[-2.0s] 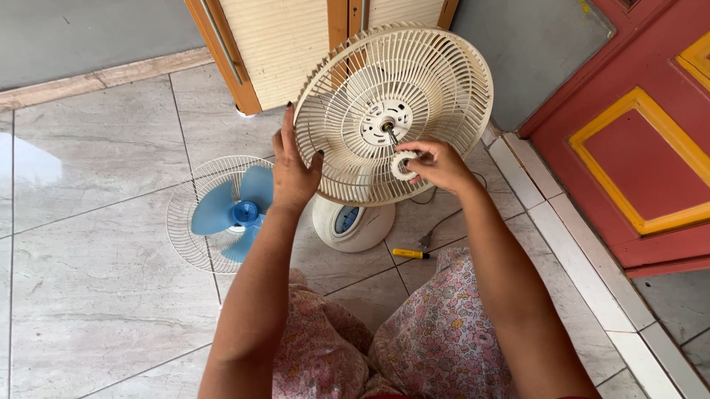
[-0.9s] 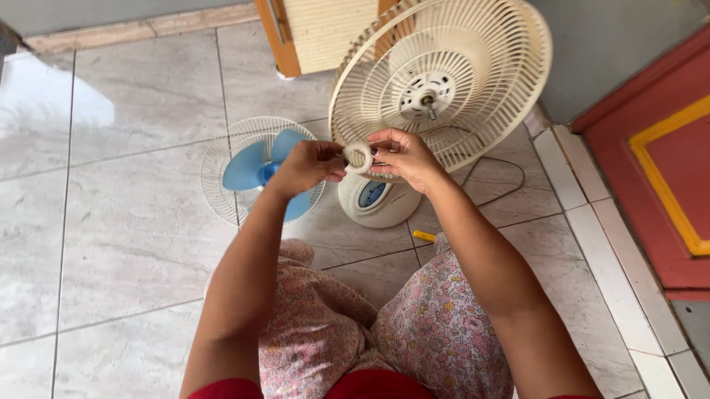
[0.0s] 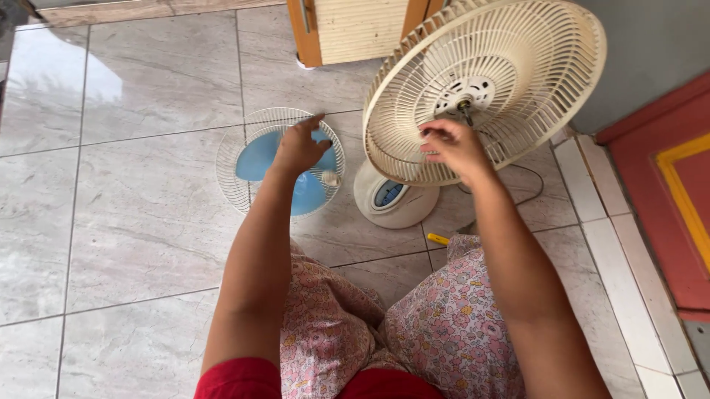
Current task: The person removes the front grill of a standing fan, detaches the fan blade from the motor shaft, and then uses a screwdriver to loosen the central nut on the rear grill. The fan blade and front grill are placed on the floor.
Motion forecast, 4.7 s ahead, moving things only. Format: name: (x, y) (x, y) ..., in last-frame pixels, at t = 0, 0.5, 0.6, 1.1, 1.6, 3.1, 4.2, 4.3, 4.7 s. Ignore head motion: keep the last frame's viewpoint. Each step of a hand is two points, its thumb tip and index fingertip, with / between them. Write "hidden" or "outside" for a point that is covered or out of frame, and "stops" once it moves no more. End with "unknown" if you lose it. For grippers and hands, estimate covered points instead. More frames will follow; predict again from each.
left hand: (330, 138)/(320, 113) (397, 104)/(357, 57) (407, 104)/(362, 51) (400, 105)/(365, 45) (402, 108)/(375, 46) (449, 142)/(454, 123) (421, 176)/(420, 164) (421, 179)/(421, 167) (423, 172)/(423, 165)
right hand: (429, 137)/(422, 129) (477, 127)/(488, 110) (462, 125)/(480, 104) (450, 110)/(467, 93) (462, 128)/(480, 97) (478, 124)/(470, 104) (438, 236)/(433, 232) (435, 234)/(431, 232) (448, 244)/(444, 240)

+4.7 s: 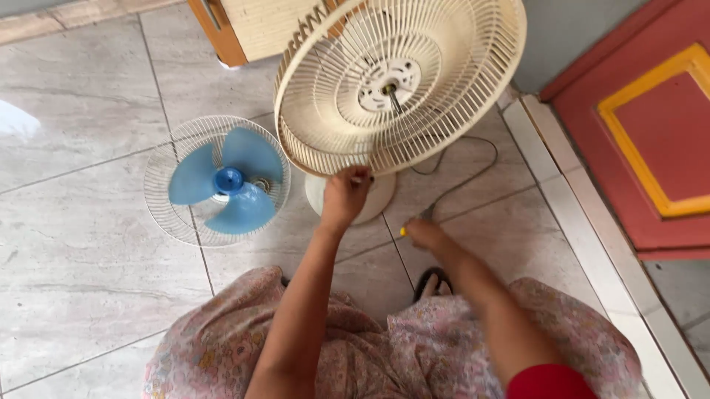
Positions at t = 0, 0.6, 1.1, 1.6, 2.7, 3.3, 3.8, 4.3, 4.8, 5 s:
yellow-handled screwdriver: (406, 231) (499, 130) (442, 100) (434, 93) (455, 93) (434, 96) (448, 94) (441, 97) (404, 124) (407, 122)
left hand: (370, 175)/(368, 167) (369, 149)/(370, 140) (381, 124)/(380, 111) (388, 117)/(384, 107) (385, 123)/(384, 116) (389, 121)/(377, 104) (393, 119)/(380, 106) stops
right hand: (410, 235)/(405, 232) (528, 116)/(526, 117) (464, 105)/(477, 98) (456, 102)/(470, 98) (473, 97)/(480, 94) (441, 108)/(454, 100) (466, 98)/(472, 95) (456, 104)/(468, 99) (403, 144)/(416, 134) (408, 139)/(422, 131)

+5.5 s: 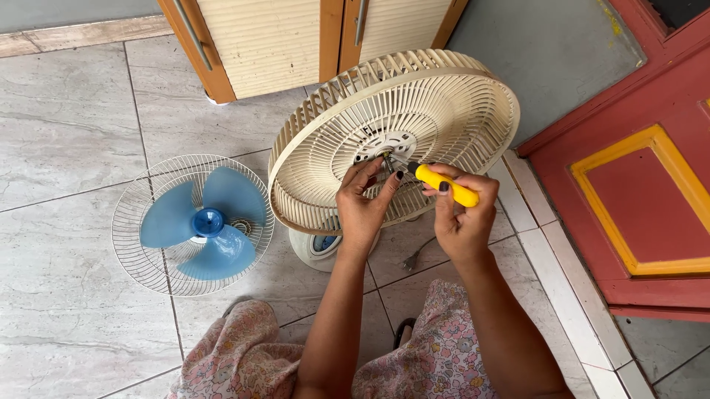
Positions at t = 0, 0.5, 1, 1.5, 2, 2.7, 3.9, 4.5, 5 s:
yellow-handled screwdriver: (438, 182) (427, 184) (453, 166) (445, 172) (434, 176) (442, 161) (436, 171) (377, 186) (417, 179)
right hand: (444, 186)/(458, 181) (430, 189)/(445, 185) (475, 159)/(477, 156) (457, 171)/(468, 168) (442, 177)/(454, 173) (457, 156)/(464, 154) (447, 172)/(457, 166) (367, 216)/(367, 200) (413, 186)/(426, 175)

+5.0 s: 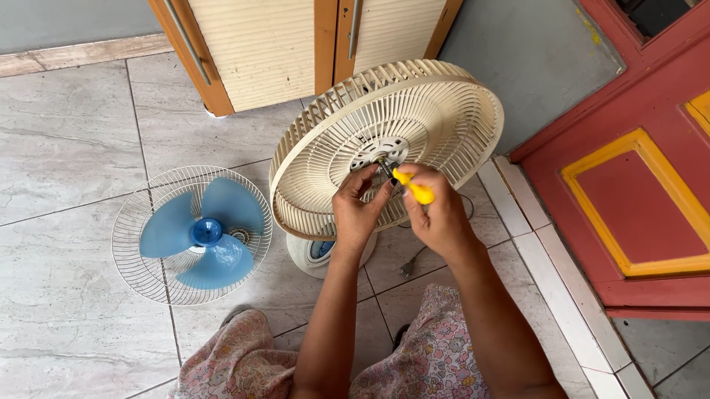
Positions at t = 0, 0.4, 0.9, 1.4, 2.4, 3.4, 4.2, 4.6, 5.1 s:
yellow-handled screwdriver: (410, 185) (393, 197) (448, 168) (441, 176) (418, 209) (410, 210) (412, 211) (403, 204) (408, 202)
left hand: (391, 184)/(377, 165) (388, 189)/(376, 163) (386, 185)/(376, 168) (385, 186)/(377, 166) (384, 189)/(376, 166) (378, 187)/(367, 168) (379, 187)/(369, 164) (381, 187)/(372, 166) (375, 185)/(364, 163)
right hand: (407, 193)/(419, 182) (391, 205)/(395, 196) (461, 169)/(464, 158) (446, 184)/(452, 169) (413, 214)/(426, 210) (416, 227)/(412, 194) (414, 227)/(417, 196) (405, 223)/(409, 191) (413, 219)/(412, 185)

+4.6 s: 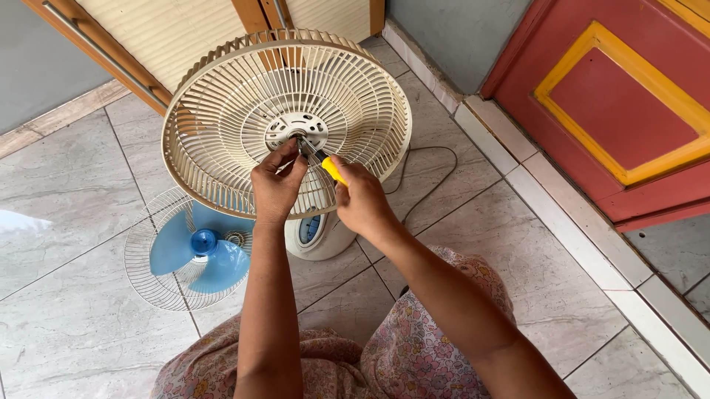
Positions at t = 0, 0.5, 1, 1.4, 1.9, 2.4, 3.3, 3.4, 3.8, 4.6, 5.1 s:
yellow-handled screwdriver: (332, 168) (332, 164) (350, 169) (350, 171) (356, 167) (355, 168) stops
left hand: (304, 157)/(295, 140) (301, 157)/(288, 140) (300, 156)/(290, 147) (298, 150)/(295, 152) (304, 168)/(306, 168) (303, 151)/(295, 148) (302, 150)/(297, 138) (302, 152)/(298, 138) (301, 147)/(300, 139) (298, 152)/(294, 137) (296, 148)/(293, 141)
right hand: (338, 186)/(334, 155) (342, 179)/(331, 147) (359, 185)/(347, 155) (359, 186)/(347, 154) (364, 180)/(351, 150) (363, 184)/(353, 153) (361, 177)/(347, 147) (358, 179)/(343, 146) (359, 176)/(344, 143) (366, 178)/(351, 146) (362, 178)/(345, 147)

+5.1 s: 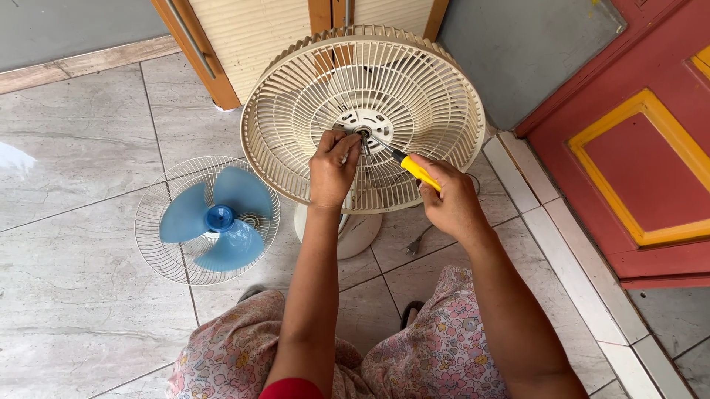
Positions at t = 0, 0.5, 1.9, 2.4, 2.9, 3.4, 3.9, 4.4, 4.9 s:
yellow-handled screwdriver: (415, 170) (414, 170) (395, 169) (405, 166) (417, 154) (425, 146) (407, 150) (407, 151) (411, 154)
left hand: (357, 143)/(357, 135) (359, 152)/(359, 149) (357, 154)/(354, 141) (359, 155)/(357, 138) (370, 155)/(358, 141) (372, 153)/(352, 142) (374, 155)/(354, 136) (376, 157)/(362, 136) (376, 158)/(363, 137)
right hand: (421, 186)/(412, 152) (420, 186)/(411, 153) (401, 187)/(394, 155) (412, 183)/(405, 151) (422, 163)/(420, 141) (427, 148)/(433, 135) (412, 155)/(419, 144) (413, 157)/(419, 146) (418, 161)/(424, 151)

